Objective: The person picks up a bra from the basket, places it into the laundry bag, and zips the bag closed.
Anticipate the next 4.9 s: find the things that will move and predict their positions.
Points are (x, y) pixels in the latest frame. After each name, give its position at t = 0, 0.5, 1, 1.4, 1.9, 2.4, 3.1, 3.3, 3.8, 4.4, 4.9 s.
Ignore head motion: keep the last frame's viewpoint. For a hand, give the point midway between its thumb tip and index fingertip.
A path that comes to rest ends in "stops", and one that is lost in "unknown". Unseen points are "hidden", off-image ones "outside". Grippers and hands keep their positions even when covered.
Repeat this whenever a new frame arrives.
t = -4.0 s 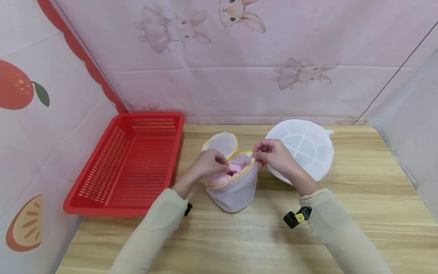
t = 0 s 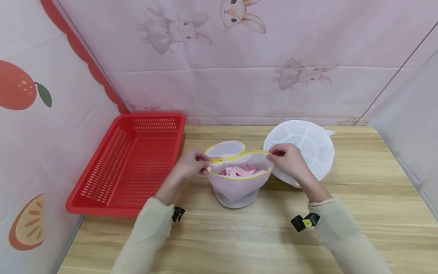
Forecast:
left hand: (207, 162) (205, 155) (204, 153) (210, 157) (207, 145) (206, 138) (205, 136) (204, 142) (207, 151) (210, 156) (214, 161)

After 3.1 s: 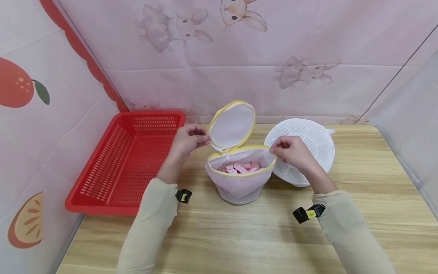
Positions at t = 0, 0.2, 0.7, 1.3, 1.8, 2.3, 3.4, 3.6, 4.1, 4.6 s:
mesh laundry bag with yellow zipper: (240, 177) (240, 177) (240, 177) (241, 175) (242, 173) (245, 173) (244, 176) (247, 178) (247, 182) (247, 184)
left hand: (205, 135) (205, 140) (208, 149) (210, 155) (214, 159) (216, 158) (227, 153) (231, 155) (237, 156) (241, 156)
right hand: (267, 151) (267, 150) (267, 152) (267, 151) (268, 153) (265, 151) (260, 153) (257, 153) (257, 163) (252, 163)

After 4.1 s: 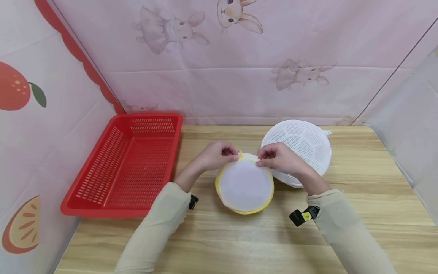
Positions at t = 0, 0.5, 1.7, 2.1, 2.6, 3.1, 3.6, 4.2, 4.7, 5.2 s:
left hand: (234, 157) (238, 158) (219, 159) (218, 159) (220, 159) (218, 159) (214, 156) (228, 153) (218, 154) (223, 154)
right hand: (254, 164) (249, 165) (261, 162) (259, 163) (258, 164) (261, 159) (264, 162) (252, 158) (261, 157) (255, 157)

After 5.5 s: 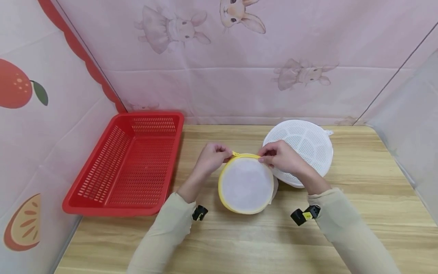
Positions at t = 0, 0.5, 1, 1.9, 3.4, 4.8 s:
mesh laundry bag with yellow zipper: (247, 183) (250, 178) (248, 178) (248, 174) (249, 180) (242, 179)
left hand: (228, 153) (215, 156) (225, 149) (215, 150) (229, 148) (226, 146)
right hand: (255, 159) (268, 159) (255, 156) (263, 157) (255, 157) (250, 156)

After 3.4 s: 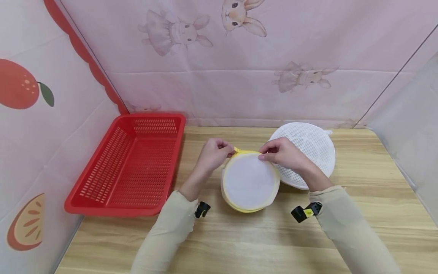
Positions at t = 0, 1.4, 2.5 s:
mesh laundry bag with yellow zipper: (250, 180) (242, 180) (241, 160)
left hand: (230, 149) (227, 147) (213, 151)
right hand: (256, 158) (251, 157) (262, 150)

